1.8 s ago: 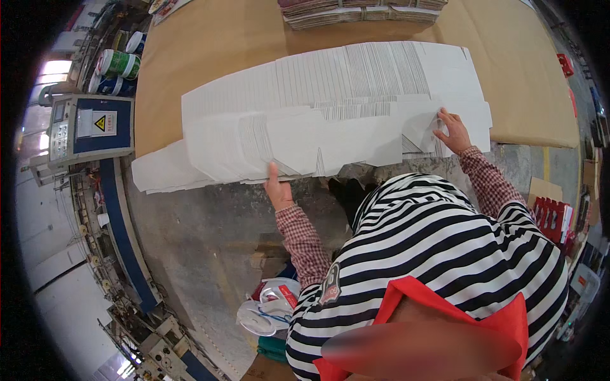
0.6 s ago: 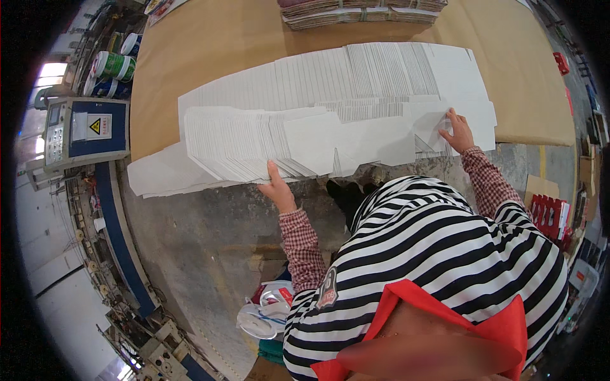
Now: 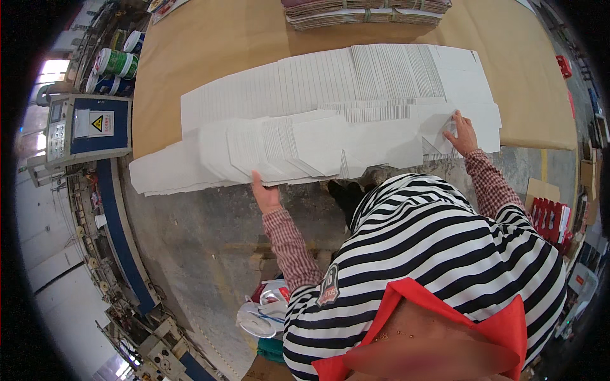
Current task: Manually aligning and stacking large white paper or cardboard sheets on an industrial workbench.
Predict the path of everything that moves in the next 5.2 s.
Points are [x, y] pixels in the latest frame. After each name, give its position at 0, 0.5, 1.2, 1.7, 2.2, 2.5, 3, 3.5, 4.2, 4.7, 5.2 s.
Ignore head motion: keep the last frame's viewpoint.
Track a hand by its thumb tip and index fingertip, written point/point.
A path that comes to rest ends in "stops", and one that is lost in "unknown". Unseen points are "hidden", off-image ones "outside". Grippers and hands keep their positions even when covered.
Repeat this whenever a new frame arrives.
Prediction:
fanned stack of white cardboard sheets: [332, 130] [310, 128] [297, 120] [299, 117] [298, 118] [300, 117] [299, 118] [303, 115] [305, 116] [307, 113] [300, 126]
left hand: [259, 168]/[257, 163] [259, 165]/[256, 159] [269, 156]/[264, 154] [268, 158]/[264, 154] [268, 160]/[263, 156] [268, 159]/[264, 157] [275, 161]/[264, 162] [274, 164]/[262, 167] [258, 160]/[256, 158] [257, 156]/[256, 154] [261, 163]/[253, 158]
right hand: [448, 133]/[455, 116] [416, 71]/[420, 59] [388, 46]/[391, 38] [393, 39]/[399, 33] [397, 46]/[405, 41] [393, 39]/[401, 37] [394, 53]/[401, 43] [399, 54]/[406, 46] stops

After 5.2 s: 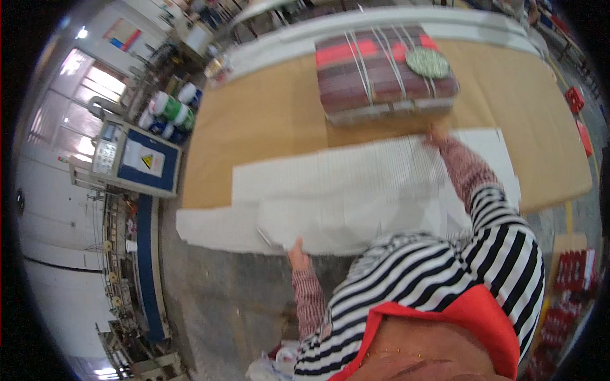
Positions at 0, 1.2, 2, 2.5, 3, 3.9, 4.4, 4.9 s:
fanned stack of white cardboard sheets: [341, 207] [349, 200] [348, 198] [349, 198] [351, 195] [354, 199] stops
left hand: [303, 233]/[297, 227] [315, 230]/[305, 227] [306, 229]/[304, 224] [308, 231]/[308, 227] [308, 228]/[310, 227] [312, 231]/[309, 232] [315, 232]/[316, 235] [310, 234]/[311, 238]

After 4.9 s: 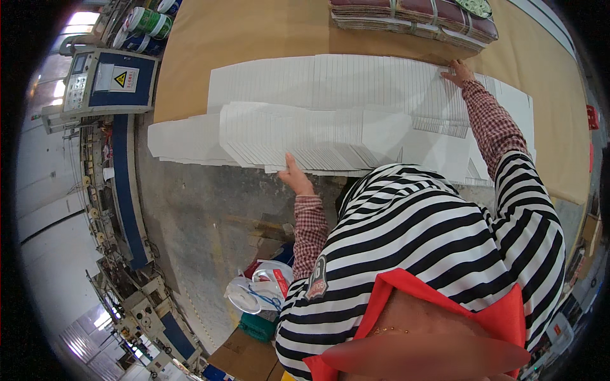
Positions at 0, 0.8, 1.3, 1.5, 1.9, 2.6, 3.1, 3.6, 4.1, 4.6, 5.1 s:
fanned stack of white cardboard sheets: [341, 120] [346, 120] [326, 118] [312, 119] [301, 116] [277, 125] [286, 124] stops
left hand: [289, 154]/[290, 159] [290, 151]/[285, 159] [286, 151]/[299, 147] [292, 152]/[307, 148] [305, 145]/[326, 145] [265, 149]/[245, 145] [270, 147]/[248, 142] unknown
right hand: [445, 74]/[453, 63] [445, 72]/[457, 57] [446, 68]/[451, 58] [408, 81]/[405, 66] [288, 99]/[284, 88] [257, 107]/[269, 99] [262, 106]/[268, 97] [266, 97]/[275, 96] [275, 92]/[278, 90] [261, 111]/[265, 104] [274, 110]/[285, 102]

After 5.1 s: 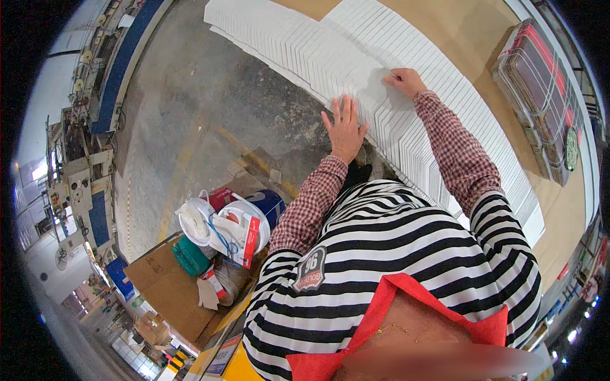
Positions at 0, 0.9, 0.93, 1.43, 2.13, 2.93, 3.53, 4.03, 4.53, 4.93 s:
fanned stack of white cardboard sheets: [391, 103] [395, 110] [396, 111] [394, 106] [398, 111] [401, 117] [401, 118] [412, 114] stops
left hand: [368, 124]/[354, 100] [374, 127]/[358, 102] [374, 127]/[358, 102] [383, 138]/[366, 113] [379, 133]/[362, 108] [390, 140]/[371, 115] [386, 142]/[373, 119] [385, 139]/[373, 115] unknown
right hand: [386, 78]/[398, 80] [396, 83]/[403, 87] [396, 85]/[403, 88] [391, 83]/[396, 73] [395, 88]/[404, 88] [400, 92]/[411, 95] [394, 102]/[404, 96] [399, 99]/[406, 96] [400, 100]/[404, 91] [405, 112]/[418, 110]

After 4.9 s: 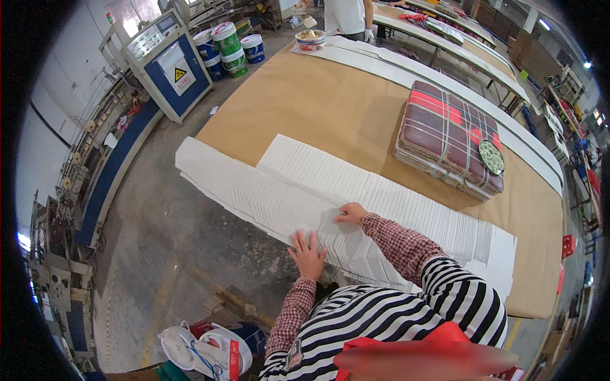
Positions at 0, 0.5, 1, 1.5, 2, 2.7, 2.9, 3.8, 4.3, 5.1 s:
left hand: [326, 249]/[313, 233] [324, 247]/[312, 231] [331, 251]/[313, 236] [329, 251]/[312, 237] [327, 251]/[312, 236] [334, 252]/[319, 236] [336, 249]/[321, 233] [336, 248]/[322, 232] [344, 252]/[326, 235] [341, 253]/[329, 236]
right hand: [334, 221]/[346, 216] [337, 218]/[347, 214] [330, 214]/[327, 206] [332, 220]/[343, 216] [333, 217]/[342, 214] [339, 218]/[349, 211] [348, 218]/[360, 216] [350, 217]/[359, 212] [346, 211]/[342, 205] [348, 219]/[343, 210]

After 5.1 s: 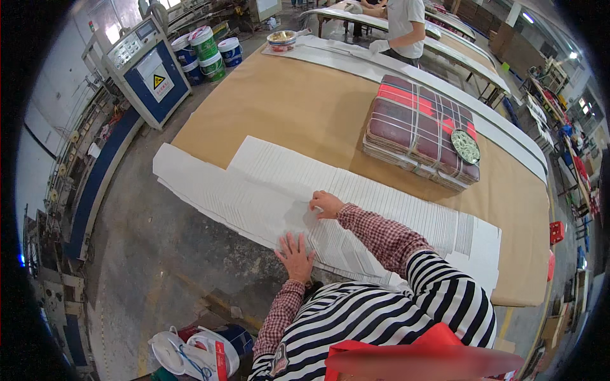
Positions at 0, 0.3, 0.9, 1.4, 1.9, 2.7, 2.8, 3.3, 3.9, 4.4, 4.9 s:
fanned stack of white cardboard sheets: [319, 221] [319, 222] [321, 224] [320, 222] [321, 229] [316, 223] [317, 225] [302, 225] [300, 223] [287, 211] [293, 208]
right hand: [319, 217]/[313, 209] [318, 220]/[313, 213] [314, 221]/[309, 212] [313, 221]/[320, 212] [322, 216]/[329, 215] [317, 206]/[322, 204] [320, 209]/[327, 208] [370, 232]/[370, 226] [423, 282]/[417, 281] [408, 279]/[402, 278] [400, 276]/[392, 273]

